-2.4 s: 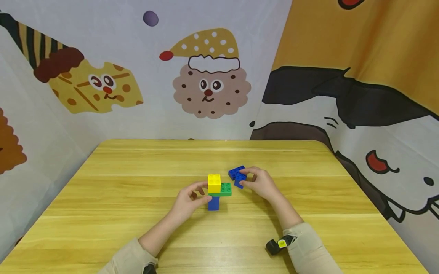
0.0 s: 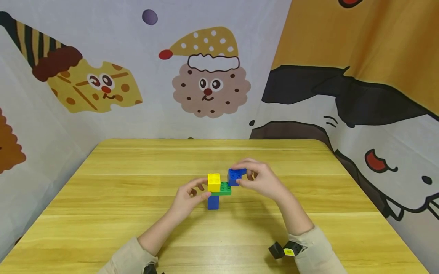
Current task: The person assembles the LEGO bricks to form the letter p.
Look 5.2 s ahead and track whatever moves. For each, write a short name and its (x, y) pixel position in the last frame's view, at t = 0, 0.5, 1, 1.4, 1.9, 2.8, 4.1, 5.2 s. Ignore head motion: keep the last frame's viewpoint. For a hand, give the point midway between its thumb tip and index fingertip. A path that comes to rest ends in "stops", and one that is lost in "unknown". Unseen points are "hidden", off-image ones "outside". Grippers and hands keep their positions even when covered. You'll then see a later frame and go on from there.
right hand: (235, 176) (233, 179) (232, 181) (231, 181) (231, 180) (242, 170) (246, 171) (241, 169)

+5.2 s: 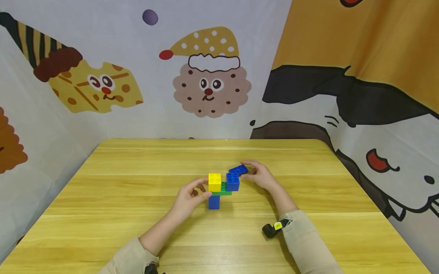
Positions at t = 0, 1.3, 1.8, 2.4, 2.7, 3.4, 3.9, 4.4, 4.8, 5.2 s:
blue flat rectangular LEGO brick: (238, 170) (238, 170) (238, 171) (238, 169) (238, 168) (240, 164) (240, 159) (236, 155) (233, 155) (226, 158)
right hand: (242, 169) (243, 170) (244, 170) (244, 169) (245, 168) (246, 164) (245, 160) (242, 157) (238, 157) (233, 160)

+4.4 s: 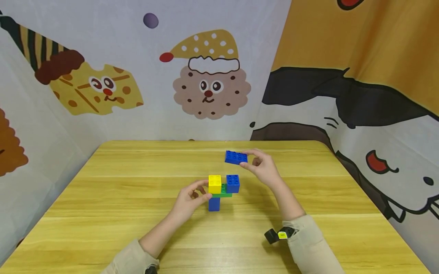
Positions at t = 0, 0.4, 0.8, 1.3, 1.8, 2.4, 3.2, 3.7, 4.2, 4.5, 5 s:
blue flat rectangular LEGO brick: (236, 158) (232, 157) (227, 161) (223, 168) (222, 172) (222, 174) (222, 176) stops
right hand: (242, 159) (238, 158) (233, 162) (229, 169) (228, 173) (227, 176) (228, 178) (225, 178) stops

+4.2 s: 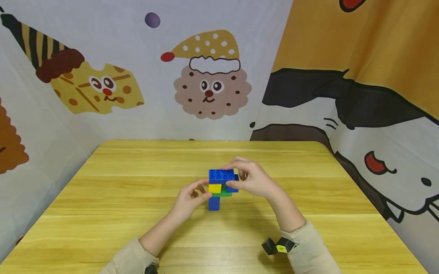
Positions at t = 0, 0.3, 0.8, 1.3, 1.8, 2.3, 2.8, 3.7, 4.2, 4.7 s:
blue flat rectangular LEGO brick: (222, 177) (222, 177) (222, 177) (221, 177) (222, 177) (222, 177) (222, 176) (225, 169) stops
left hand: (212, 188) (212, 188) (212, 188) (212, 188) (212, 189) (212, 189) (213, 189) (214, 185) (217, 181) (217, 182)
right hand: (225, 177) (225, 178) (225, 178) (224, 178) (225, 177) (231, 179) (235, 180) (237, 172) stops

